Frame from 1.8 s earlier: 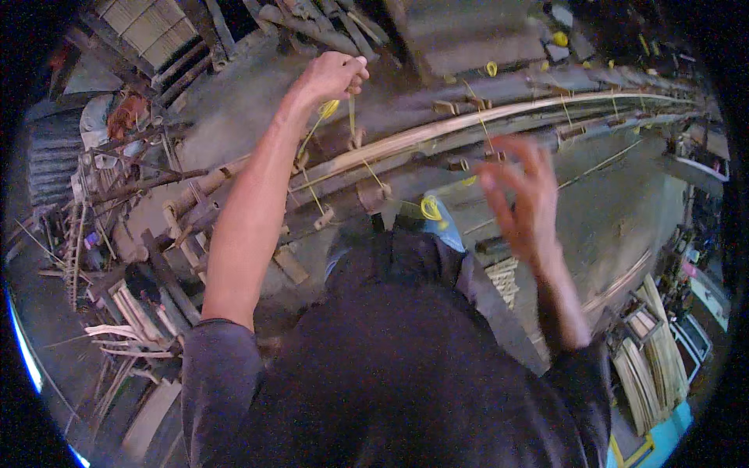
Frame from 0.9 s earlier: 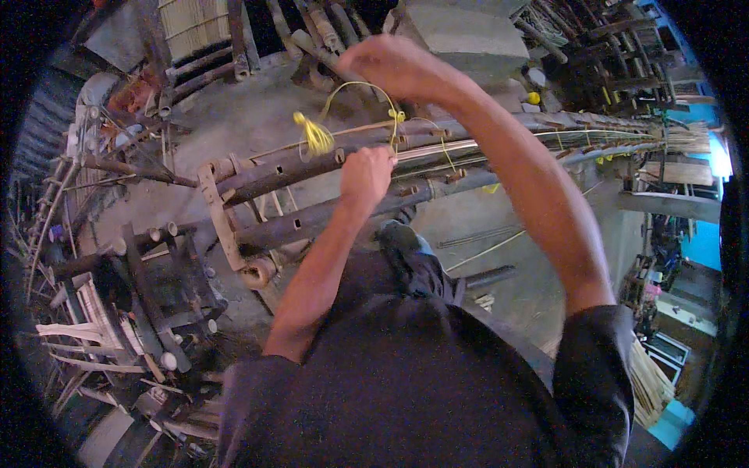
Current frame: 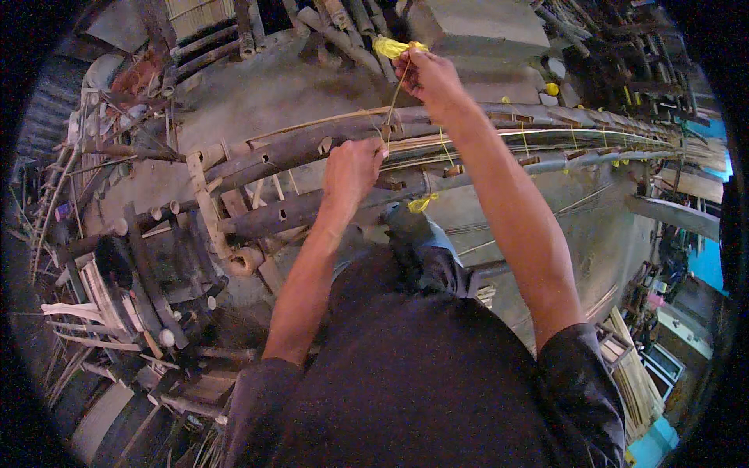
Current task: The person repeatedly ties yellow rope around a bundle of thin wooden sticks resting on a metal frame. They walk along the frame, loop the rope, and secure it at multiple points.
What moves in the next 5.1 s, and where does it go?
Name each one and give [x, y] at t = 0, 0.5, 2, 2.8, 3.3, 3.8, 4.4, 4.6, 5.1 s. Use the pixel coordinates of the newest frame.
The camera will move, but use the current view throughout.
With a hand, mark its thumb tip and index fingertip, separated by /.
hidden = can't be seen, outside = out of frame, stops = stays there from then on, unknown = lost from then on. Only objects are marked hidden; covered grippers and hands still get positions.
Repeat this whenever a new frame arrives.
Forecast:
small yellow rope bundle: [392, 48] [361, 84] [397, 104] [397, 104] hidden hidden hidden hidden hidden
small yellow rope bundle: [379, 132] [342, 234] [339, 189] hidden hidden [385, 214] hidden hidden hidden
left hand: [382, 154]/[374, 149] [397, 132]/[396, 138] [385, 216]/[356, 175] [394, 248]/[390, 222] [399, 244]/[393, 222] [372, 272]/[369, 254] [561, 196]/[563, 193] [594, 163]/[601, 148] [562, 163]/[572, 147]
right hand: [408, 49]/[395, 55] [348, 242]/[357, 240] [497, 122]/[498, 113] [510, 126]/[510, 122] [498, 116]/[501, 112] [516, 199]/[523, 196] [496, 268]/[493, 268] [475, 254]/[471, 258] [502, 222]/[500, 225]

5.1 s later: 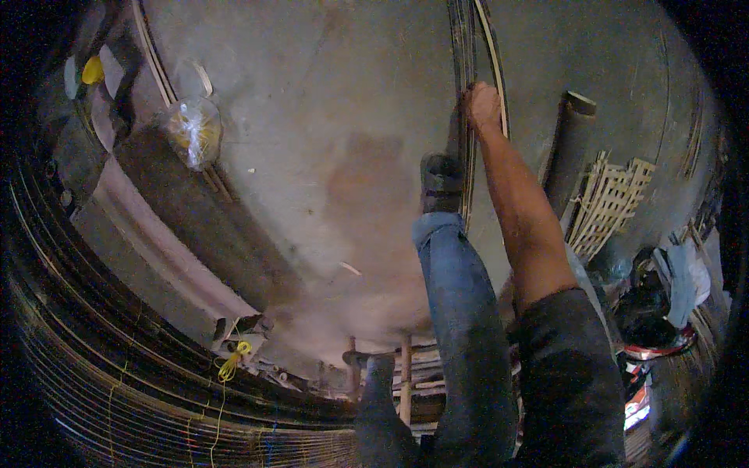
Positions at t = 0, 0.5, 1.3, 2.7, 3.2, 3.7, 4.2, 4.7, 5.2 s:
left hand: [246, 461]/[196, 463] outside outside unknown
right hand: [463, 92]/[469, 95] [543, 320]/[543, 320] outside unknown

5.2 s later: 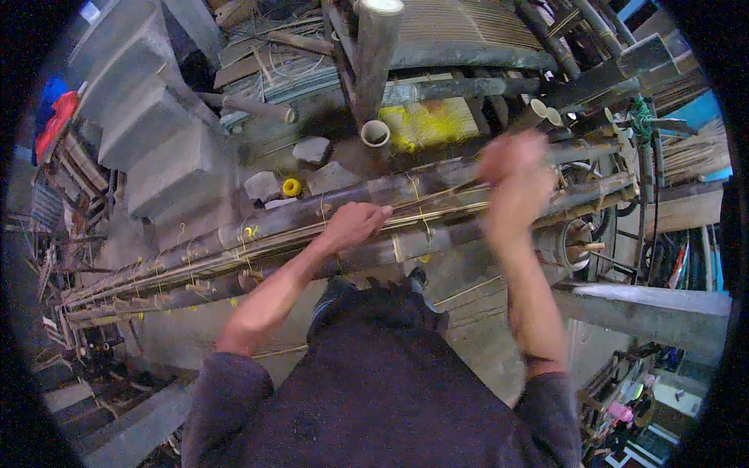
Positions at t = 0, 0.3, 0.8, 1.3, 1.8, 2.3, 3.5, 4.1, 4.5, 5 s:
long thin bamboo strip: [322, 227] [314, 232] [324, 228] [304, 232] [247, 243] [315, 231] [327, 242] [362, 239] [402, 221] [406, 217]
small yellow rope bundle: hidden hidden hidden hidden hidden hidden [390, 172] [413, 169] [449, 157] [449, 157]
left hand: [386, 209]/[372, 225] [383, 208]/[364, 226] [377, 213]/[362, 230] [368, 213]/[373, 210] [461, 287]/[465, 224] [389, 218]/[388, 215] [417, 226]/[409, 227] [398, 160]/[389, 161] [489, 211]/[484, 210] [494, 209]/[488, 208]
right hand: [481, 172]/[479, 179] [418, 184]/[397, 194] [511, 139]/[487, 164] [504, 125]/[500, 136] [587, 161]/[573, 159] [497, 249]/[494, 239] [422, 212]/[416, 216] [492, 315]/[488, 323] [493, 259]/[491, 255] [467, 148]/[461, 143]

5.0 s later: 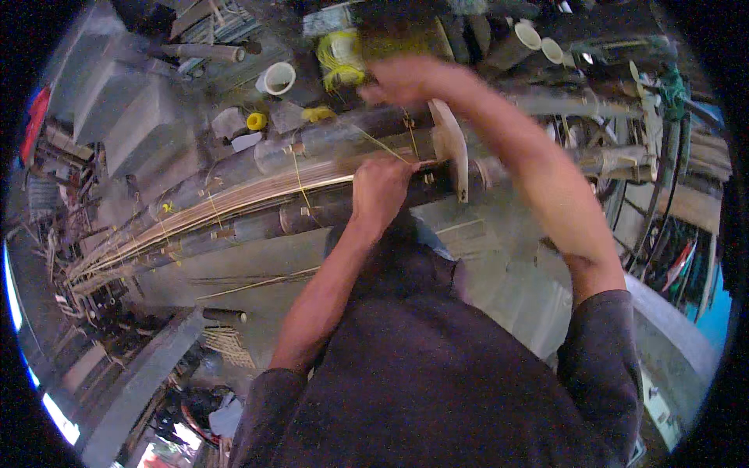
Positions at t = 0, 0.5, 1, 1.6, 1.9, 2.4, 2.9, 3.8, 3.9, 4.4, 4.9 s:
long thin bamboo strip: [281, 192] [209, 218] [209, 218] [209, 218] [209, 218] [209, 218] [209, 218] [179, 215] [183, 223] stops
large yellow rope coil: [342, 61] [361, 59] [338, 61] [350, 57] [350, 57] [358, 56] hidden hidden hidden hidden hidden
small yellow rope bundle: hidden [387, 143] [421, 93] [480, 156] [461, 276] [469, 253] hidden hidden hidden hidden hidden
small yellow rope bundle: hidden hidden hidden hidden hidden hidden hidden hidden [145, 164] [197, 129] [173, 178]
left hand: [412, 168]/[406, 166] [418, 89]/[420, 107] [396, 62]/[401, 71] [477, 134]/[463, 127] [468, 85]/[459, 89] [396, 69]/[383, 73] [317, 433]/[339, 417] [234, 212]/[235, 210] [228, 208]/[228, 204] [232, 133]/[239, 137] [144, 185]/[150, 177]
right hand: [350, 94]/[353, 84] [387, 243]/[383, 235] [594, 213]/[604, 173] [482, 279]/[474, 279] [496, 396]/[491, 388] [464, 286]/[464, 299] [415, 286]/[419, 281] [224, 132]/[238, 126] [195, 150]/[205, 158] [235, 275]/[236, 268] [204, 291]/[206, 277]

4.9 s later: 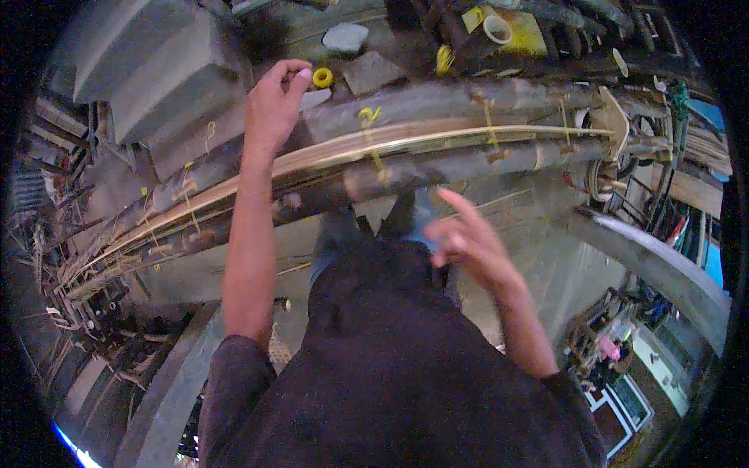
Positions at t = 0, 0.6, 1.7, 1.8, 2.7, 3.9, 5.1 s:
long thin bamboo strip: [304, 159] [290, 156] [260, 183] [260, 183] [260, 183] [260, 183] [221, 190]
small yellow rope bundle: hidden hidden hidden [298, 211] [254, 69] [260, 124] [260, 124]
left hand: [315, 70]/[313, 65] [374, 142]/[364, 142] [253, 126]/[256, 119] [256, 180]/[255, 167] [264, 99]/[270, 108] [125, 184]/[130, 178] [189, 203]/[192, 188]
right hand: [438, 233]/[433, 214] [330, 61]/[353, 65] [289, 247]/[288, 233] [265, 225]/[265, 220] [267, 267]/[277, 261] [263, 198]/[253, 187] [206, 260]/[202, 256]

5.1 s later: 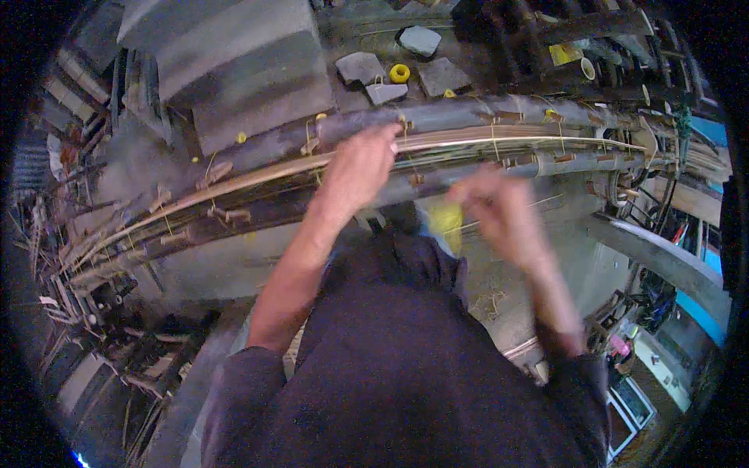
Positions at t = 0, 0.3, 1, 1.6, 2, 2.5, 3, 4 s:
long thin bamboo strip: [363, 150] [373, 144] [377, 153] [356, 150] [385, 142] [355, 155] stops
small yellow rope bundle: [446, 220] [306, 134] [402, 84] [371, 99] stops
small yellow rope bundle: hidden hidden hidden hidden [302, 104] [329, 87] [302, 100] [246, 135]
left hand: [399, 140]/[396, 126] [405, 151]/[398, 147] [397, 69]/[392, 81] [315, 175]/[309, 158] [324, 166]/[319, 163] [314, 85]/[314, 103] [180, 135]/[189, 127] [201, 197]/[201, 191]
right hand: [443, 203]/[436, 198] [366, 107]/[350, 89] [386, 244]/[365, 227] [320, 211]/[317, 207] [305, 102]/[318, 100] [369, 168]/[364, 159] [248, 254]/[255, 236] [263, 267]/[264, 262]

